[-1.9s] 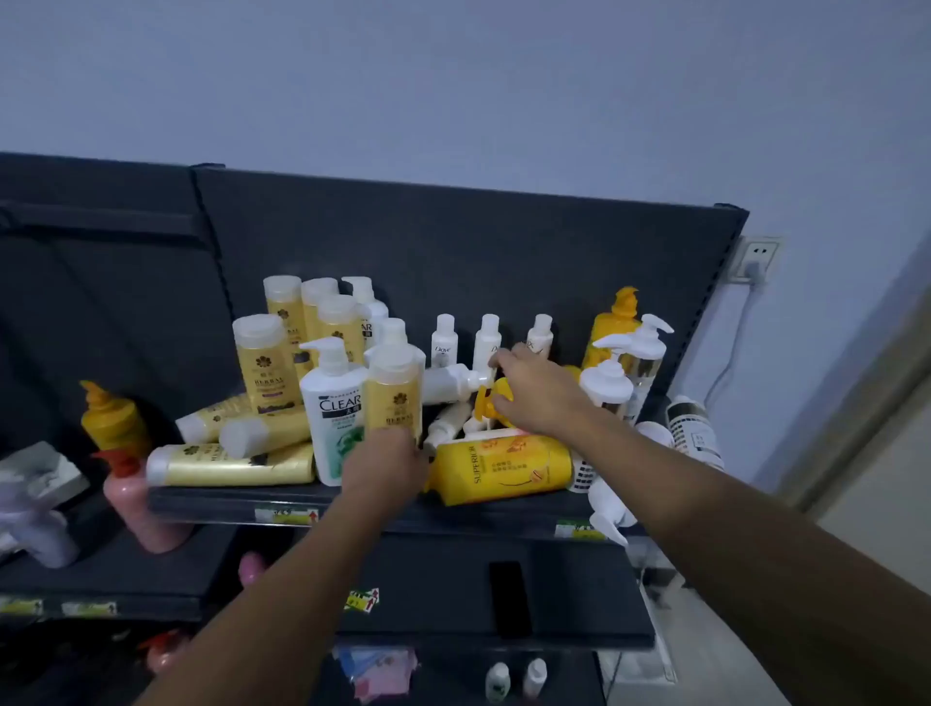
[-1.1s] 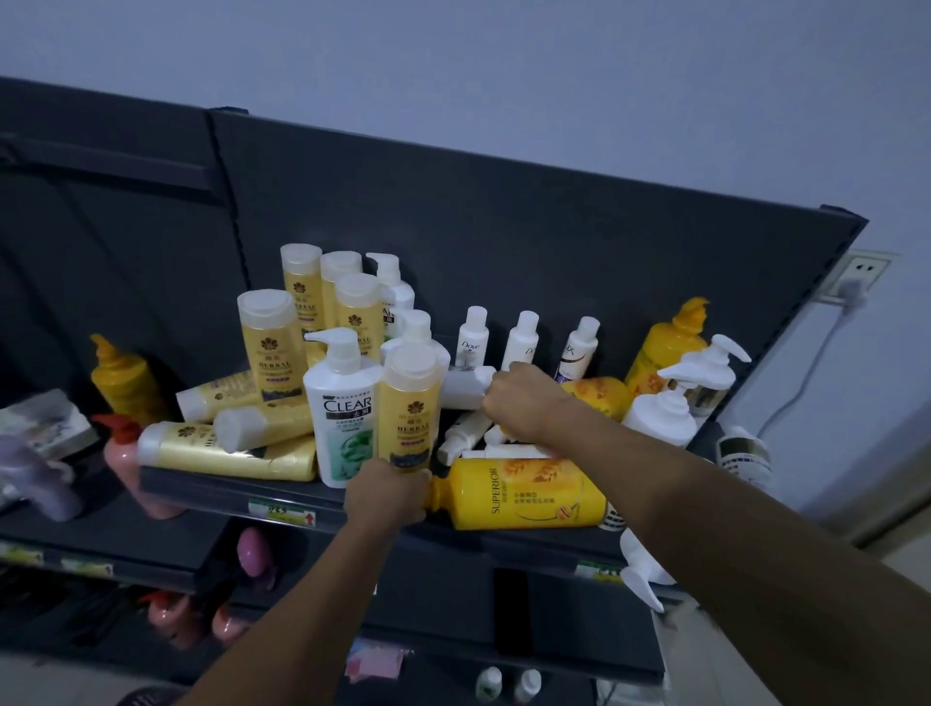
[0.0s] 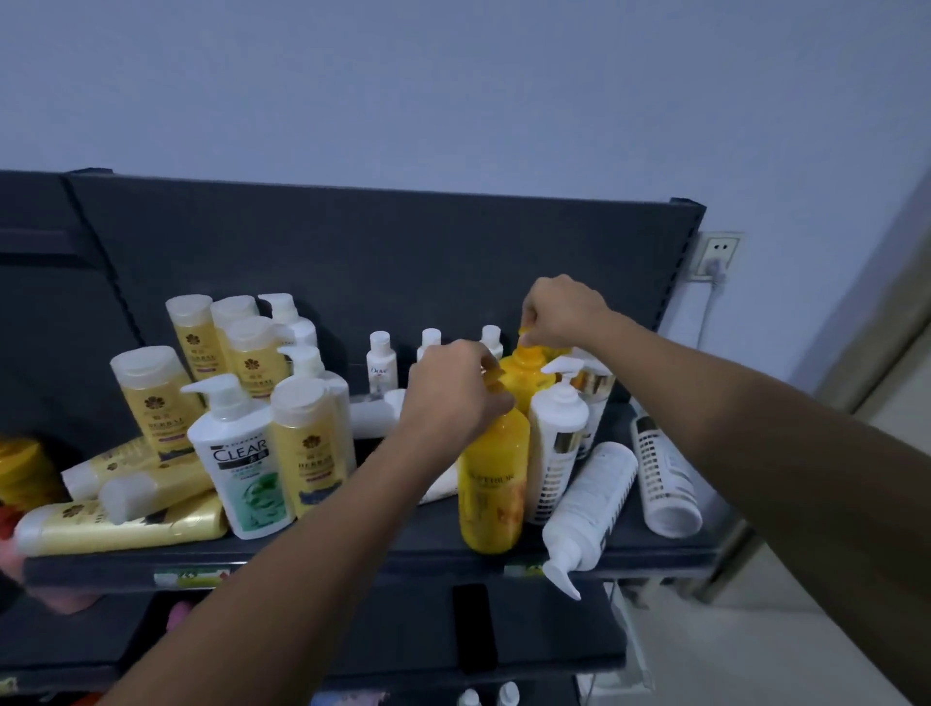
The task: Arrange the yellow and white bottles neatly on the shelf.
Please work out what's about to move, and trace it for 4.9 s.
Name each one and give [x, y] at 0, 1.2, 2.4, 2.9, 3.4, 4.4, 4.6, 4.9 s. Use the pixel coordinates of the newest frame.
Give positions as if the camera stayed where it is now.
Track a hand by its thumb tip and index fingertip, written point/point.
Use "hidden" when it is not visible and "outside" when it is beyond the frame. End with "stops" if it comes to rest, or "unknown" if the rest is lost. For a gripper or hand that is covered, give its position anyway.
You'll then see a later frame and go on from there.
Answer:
white pump bottle with gold band: [592, 505] [609, 481] [625, 466] [622, 469] [615, 444] stops
white pump bottle with gold band: [665, 477] [670, 478] [674, 417] [667, 419] [669, 419] hidden hidden hidden
white Clear pump bottle: [372, 416] [372, 416] [372, 416] [372, 416] [372, 416] [366, 394] [376, 376] [349, 361]
left hand: [510, 390]/[495, 365] [605, 541]/[587, 481] [660, 431]/[644, 394] [664, 434]/[646, 383] [464, 326]/[447, 318] [431, 367]/[426, 358] [388, 344]/[377, 329] [345, 323]/[339, 323]
right hand: [526, 341]/[527, 336] [648, 431]/[649, 410] [641, 391]/[676, 359] [650, 399]/[675, 383] [514, 282]/[540, 289] [450, 370]/[456, 359] [439, 388]/[439, 391] [446, 429]/[430, 416]

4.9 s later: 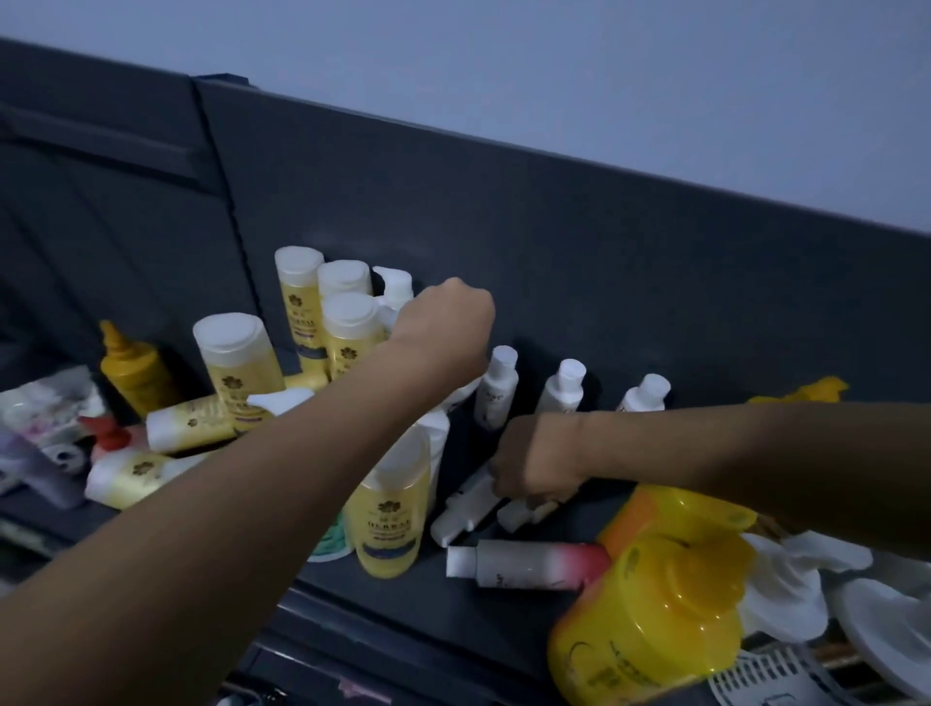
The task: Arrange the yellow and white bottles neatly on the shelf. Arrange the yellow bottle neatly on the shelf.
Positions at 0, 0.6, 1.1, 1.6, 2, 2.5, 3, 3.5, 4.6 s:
white Clear pump bottle: [458, 390] [431, 373] [426, 378] [415, 360] stops
small white Lux bottle: [531, 502] [564, 463] [607, 485] [617, 463] [626, 444] [626, 444] [626, 444] [626, 444] hidden
small white and blue Dove bottle: [468, 505] [468, 505] [468, 505] [496, 471] [492, 479] [500, 468] [498, 519] [497, 516] [482, 513]
small white and pink Dove bottle: [529, 565] [529, 565] [529, 565] [529, 565] [543, 568] [540, 564] [588, 537] [550, 522] [517, 540]
left hand: [465, 339]/[458, 343] [405, 318]/[415, 322] [430, 321]/[420, 321] [462, 510]/[469, 485] [448, 538]/[453, 528] [474, 519]/[469, 509] [520, 438]/[539, 403] [532, 444]/[537, 428] [67, 426]/[64, 426]
right hand: [556, 498]/[540, 477] [562, 465]/[564, 443] [633, 460]/[649, 444] [538, 547]/[540, 517] [514, 591]/[525, 547] [529, 579]/[488, 544] [590, 528]/[602, 512] [572, 500]/[577, 483] [91, 485]/[111, 455]

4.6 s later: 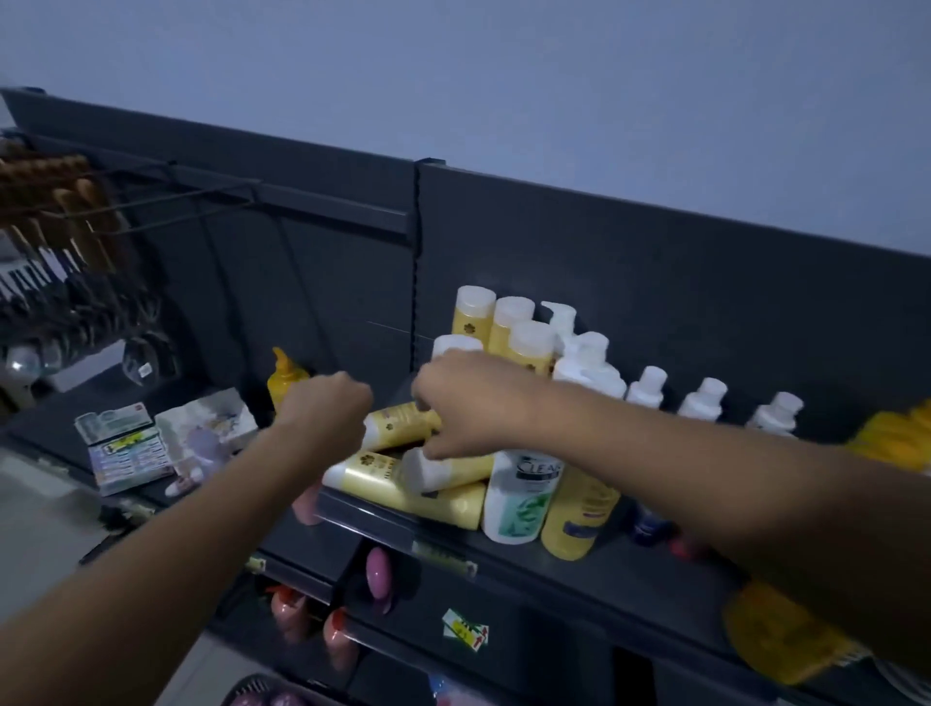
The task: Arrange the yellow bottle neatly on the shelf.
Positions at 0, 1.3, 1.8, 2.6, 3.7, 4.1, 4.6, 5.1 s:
yellow Herbal bottle with white cap: [400, 424] [407, 386] [450, 326] [472, 330] stops
yellow Herbal bottle with white cap: [448, 469] [505, 411] [540, 385] [526, 388] hidden hidden hidden hidden
yellow Herbal bottle with white cap: [406, 491] [406, 491] [406, 491] [406, 491] [405, 491] [415, 449] [414, 439] [430, 438]
white Clear pump bottle: [522, 491] [522, 491] [522, 491] [522, 491] [527, 475] [526, 474] [511, 466] [513, 464]
left hand: [352, 414]/[348, 415] [407, 405]/[382, 382] [449, 335]/[453, 316] [462, 332]/[456, 313] [381, 477]/[345, 456] [376, 426]/[365, 403] [410, 408]/[446, 369] [424, 419]/[463, 374]
right hand: [434, 445]/[449, 424] [486, 387]/[485, 354] [541, 378]/[550, 348] [530, 375]/[519, 342] [523, 420]/[516, 392] [529, 412]/[532, 391] [510, 397]/[525, 388] [527, 396]/[540, 367]

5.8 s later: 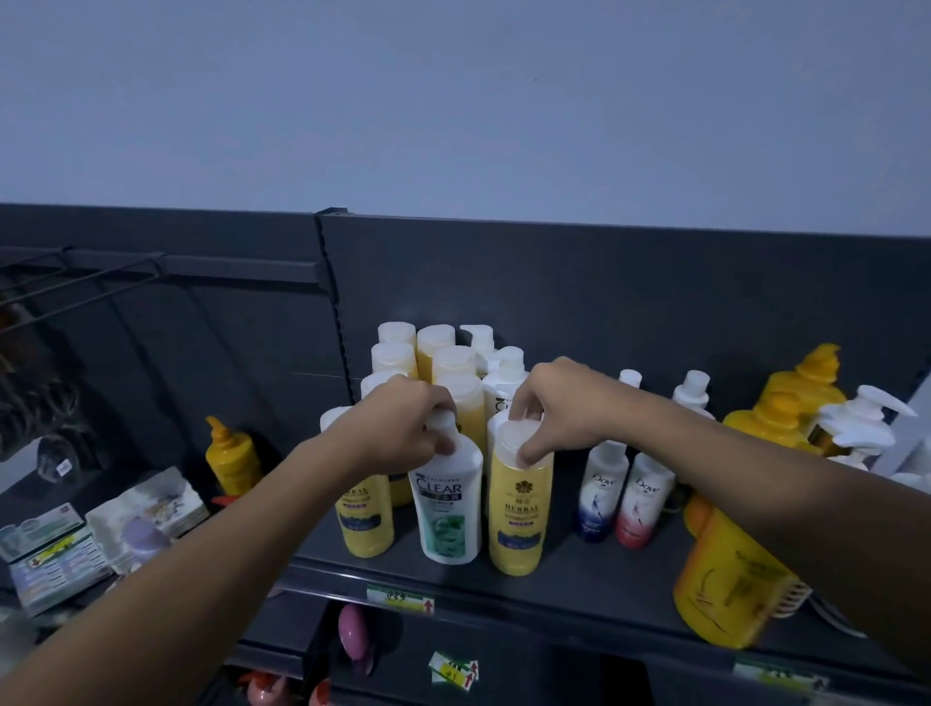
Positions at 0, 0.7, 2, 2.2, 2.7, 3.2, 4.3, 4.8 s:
yellow Herbal bottle with white cap: [463, 403] [463, 403] [463, 403] [463, 403] [462, 406] [461, 408] [440, 403] [440, 403]
yellow Herbal bottle with white cap: [361, 502] [361, 502] [359, 483] stops
white Clear pump bottle: [447, 496] [430, 520] [544, 517] stops
yellow Herbal bottle with white cap: [519, 498] [470, 482] [458, 485] [451, 486] [430, 486] stops
yellow Herbal bottle with white cap: [384, 387] [384, 387] [384, 387] [384, 387] [384, 387] [380, 411] stops
left hand: [448, 438]/[451, 414] [453, 457]/[458, 422] [371, 438]/[372, 390] [342, 460]/[362, 406] [355, 445]/[366, 396] [396, 383]/[389, 352] [392, 376]/[405, 352] [405, 361]/[415, 340]
right hand: [517, 465]/[513, 424] [457, 434]/[480, 393] [447, 407]/[456, 387] [439, 460]/[448, 413] [415, 456]/[429, 425] [449, 384]/[452, 352] [424, 363]/[438, 349] [450, 376]/[451, 349]

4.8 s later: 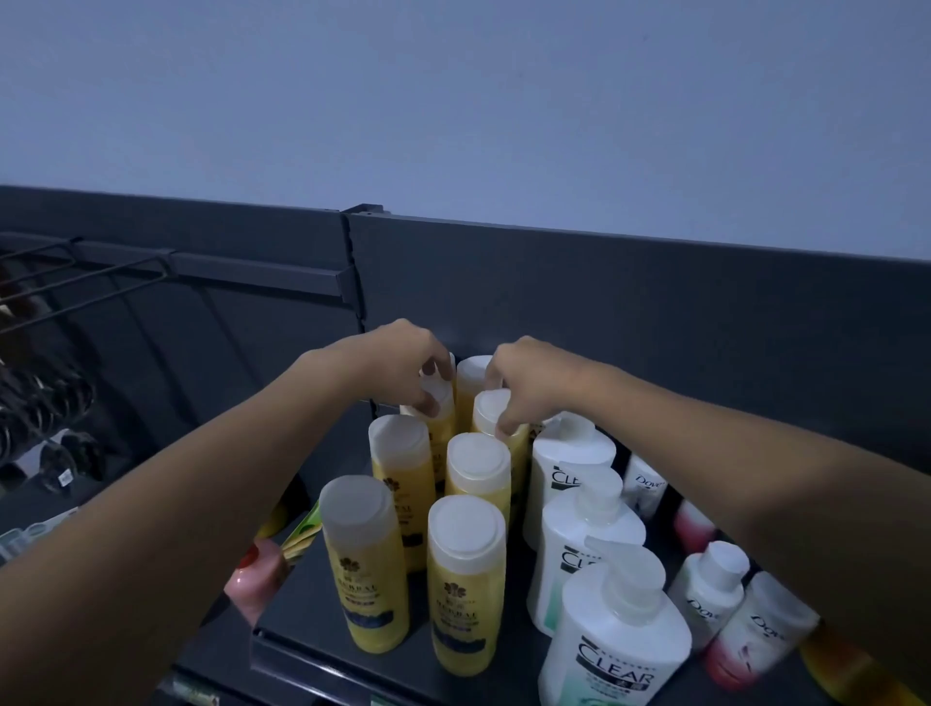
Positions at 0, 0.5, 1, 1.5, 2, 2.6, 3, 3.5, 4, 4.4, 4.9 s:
white Clear pump bottle: [569, 466] [569, 466] [569, 466] [569, 466] [569, 466] [569, 466] [569, 466] [569, 466] [569, 466] [569, 466] [599, 438]
yellow Herbal bottle with white cap: [444, 364] [444, 364] [439, 371] [446, 394] [444, 390] [437, 376] [441, 374] [445, 375] [453, 379] [449, 377] [443, 372]
yellow Herbal bottle with white cap: [473, 378] [473, 378] [478, 377] [485, 377] [485, 377] [484, 378] [488, 378] [496, 380] [517, 390] stops
white Clear pump bottle: [534, 395] [534, 395] [534, 395] [543, 398] [643, 431] stops
white Clear pump bottle: [582, 546] [582, 546] [582, 546] [582, 546] [582, 546] [582, 546] [582, 546] [582, 546] [582, 546] [582, 546] [559, 541]
left hand: [439, 407]/[453, 378] [425, 406]/[450, 377] [445, 346]/[448, 326] [481, 366]/[485, 351] [477, 367]/[477, 350] [441, 358]/[433, 347] [455, 365]/[439, 348] [460, 361]/[452, 349] [467, 360]/[462, 347] [458, 362]/[442, 335] [634, 557]/[631, 531]
right hand: [496, 433]/[498, 393] [474, 430]/[503, 401] [476, 361]/[478, 335] [536, 395]/[546, 379] [637, 396]/[639, 384] [500, 382]/[477, 348] [491, 381]/[507, 367] [514, 376]/[488, 371] [524, 379]/[486, 360] [566, 351]/[543, 316] [588, 520]/[586, 502]

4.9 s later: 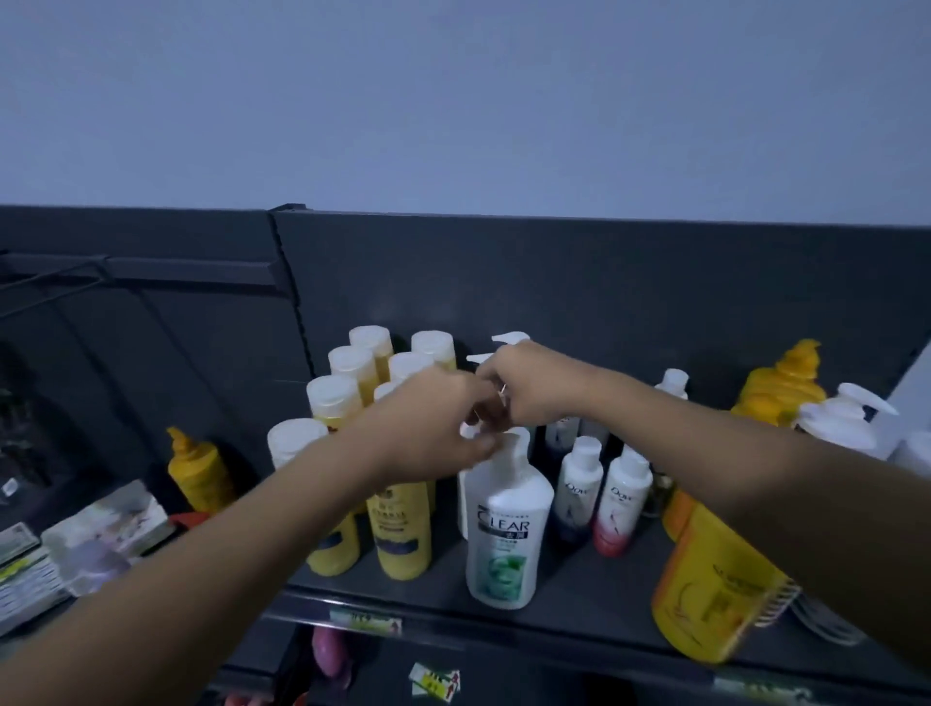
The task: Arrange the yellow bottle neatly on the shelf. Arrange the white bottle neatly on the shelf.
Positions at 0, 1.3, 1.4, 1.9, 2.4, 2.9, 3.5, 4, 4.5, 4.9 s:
white Clear pump bottle: [492, 371] [500, 392] [493, 397] [488, 406] [507, 409] [509, 404] hidden hidden hidden hidden
white Clear pump bottle: [506, 528] [506, 528] [506, 528] [506, 528] [506, 528] [506, 528] [494, 526] [487, 522] [494, 530] [494, 530]
white Clear pump bottle: [514, 344] [514, 344] [529, 374] [525, 377] [527, 371] [527, 366] [518, 361] stops
white Clear pump bottle: [477, 466] [510, 441] [510, 441] [510, 441] [510, 441] [510, 441] [499, 411] [502, 409] [525, 427] [525, 427]
left hand: [500, 433]/[502, 420] [515, 369]/[495, 371] [507, 331]/[493, 328] [510, 379]/[498, 359] [532, 379]/[500, 365] [523, 352]/[508, 345] [484, 404]/[514, 400] [492, 408]/[514, 388] [597, 429]/[599, 410] [590, 451]/[594, 445]
right hand: [480, 426]/[479, 414] [497, 360]/[501, 351] [508, 325]/[512, 318] [515, 358]/[512, 349] [517, 350]/[511, 347] [507, 334]/[524, 323] [485, 473]/[503, 453] [475, 467]/[492, 450] [644, 460]/[661, 439] [633, 447]/[646, 437]

